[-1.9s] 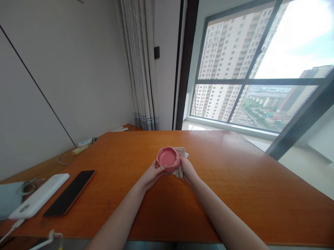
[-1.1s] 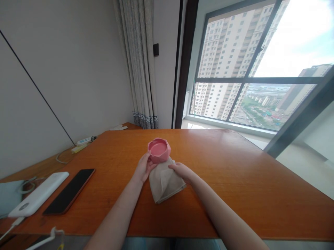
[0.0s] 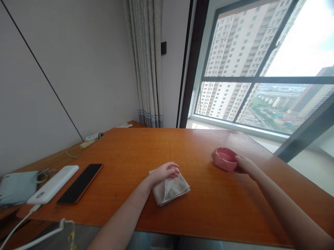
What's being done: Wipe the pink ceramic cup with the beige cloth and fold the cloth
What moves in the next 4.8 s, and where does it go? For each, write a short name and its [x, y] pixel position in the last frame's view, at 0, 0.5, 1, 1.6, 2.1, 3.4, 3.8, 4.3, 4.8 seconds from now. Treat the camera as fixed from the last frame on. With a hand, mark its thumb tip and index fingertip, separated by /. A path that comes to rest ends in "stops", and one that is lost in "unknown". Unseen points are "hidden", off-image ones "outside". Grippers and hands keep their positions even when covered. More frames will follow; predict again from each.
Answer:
beige cloth: [171, 187] [171, 187] [171, 185] [169, 180] [174, 176] [175, 171] [176, 171] [177, 169] [187, 168]
left hand: [178, 169]/[179, 169] [178, 171]/[179, 170] [166, 163]/[168, 163] [166, 164]/[167, 164] unknown
right hand: [234, 157]/[230, 157] [235, 159]/[236, 159] [231, 154]/[233, 154] [180, 180]/[180, 163] [192, 174]/[194, 178] [202, 176]/[202, 175] [204, 178]/[202, 177] [196, 182]/[194, 182] [198, 173]/[195, 175]

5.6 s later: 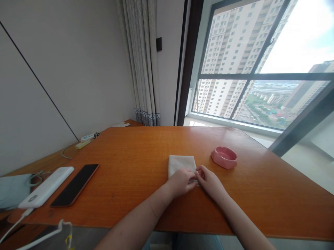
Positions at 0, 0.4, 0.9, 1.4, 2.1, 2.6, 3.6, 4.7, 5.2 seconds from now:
beige cloth: [182, 167] [183, 170] [186, 170] [229, 177] [237, 186] [245, 190] stops
left hand: [196, 182]/[196, 182] [179, 167]/[176, 157] [181, 169]/[176, 158] [183, 169]/[179, 162] [182, 170]/[180, 163] [173, 168]/[177, 167] [168, 174]/[172, 173] [170, 170]/[169, 172] [170, 169]/[169, 171]
right hand: [196, 174]/[196, 173] [196, 175]/[194, 167] [191, 165]/[195, 151] [241, 171]/[235, 157] [240, 171]/[237, 164] [172, 167]/[163, 160] [167, 170]/[160, 165] unknown

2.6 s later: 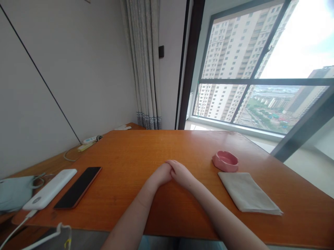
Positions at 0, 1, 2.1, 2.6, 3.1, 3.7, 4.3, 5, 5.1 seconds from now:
pink ceramic cup: [225, 161] [225, 161] hidden [223, 160] [176, 164] [121, 157] [116, 160] stops
beige cloth: [247, 192] [247, 192] [247, 192] [247, 192] [247, 192] [247, 192] [243, 191] [191, 186] [173, 188]
left hand: [175, 172]/[179, 171] [170, 177]/[173, 176] [172, 174]/[171, 176] [172, 173]/[171, 175] [176, 180]/[177, 170] [127, 165]/[123, 165] [120, 167]/[118, 164] [169, 195]/[170, 179] [160, 187]/[160, 174]

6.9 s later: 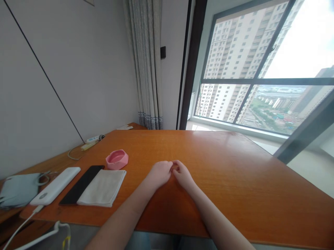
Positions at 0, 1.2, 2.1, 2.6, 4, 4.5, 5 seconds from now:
pink ceramic cup: [117, 160] [117, 160] [118, 160] [124, 158] [172, 171] [173, 173] [173, 173]
beige cloth: [103, 187] [103, 187] [103, 187] [103, 187] [103, 187] [106, 188] [134, 165]
right hand: [174, 172]/[169, 167] [173, 175]/[169, 171] [169, 174]/[167, 168] [170, 170]/[169, 171] [180, 161]/[183, 154] [184, 159]/[186, 149] [178, 160]/[177, 153]

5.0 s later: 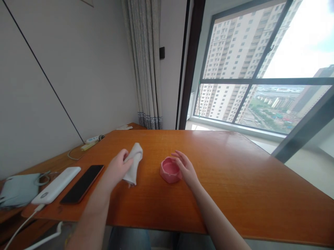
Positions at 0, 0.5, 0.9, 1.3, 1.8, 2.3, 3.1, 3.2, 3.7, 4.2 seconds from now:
pink ceramic cup: [171, 170] [171, 170] [172, 170] [171, 167] [172, 165] [168, 156] [163, 156] stops
beige cloth: [133, 163] [182, 157] [194, 150] [176, 168] [174, 168] [169, 160] [167, 160] stops
left hand: [131, 160]/[129, 160] [174, 150]/[172, 150] [164, 156]/[160, 160] [164, 164]/[163, 169] [166, 157]/[168, 160] [163, 155]/[161, 152] [158, 153]/[158, 151] [157, 152]/[157, 151] [164, 156]/[162, 152] [159, 153]/[162, 152]
right hand: [176, 159]/[175, 152] [185, 153]/[175, 156] [188, 159]/[186, 151] [173, 180]/[172, 178] [174, 176]/[173, 175] [167, 168]/[167, 166] stops

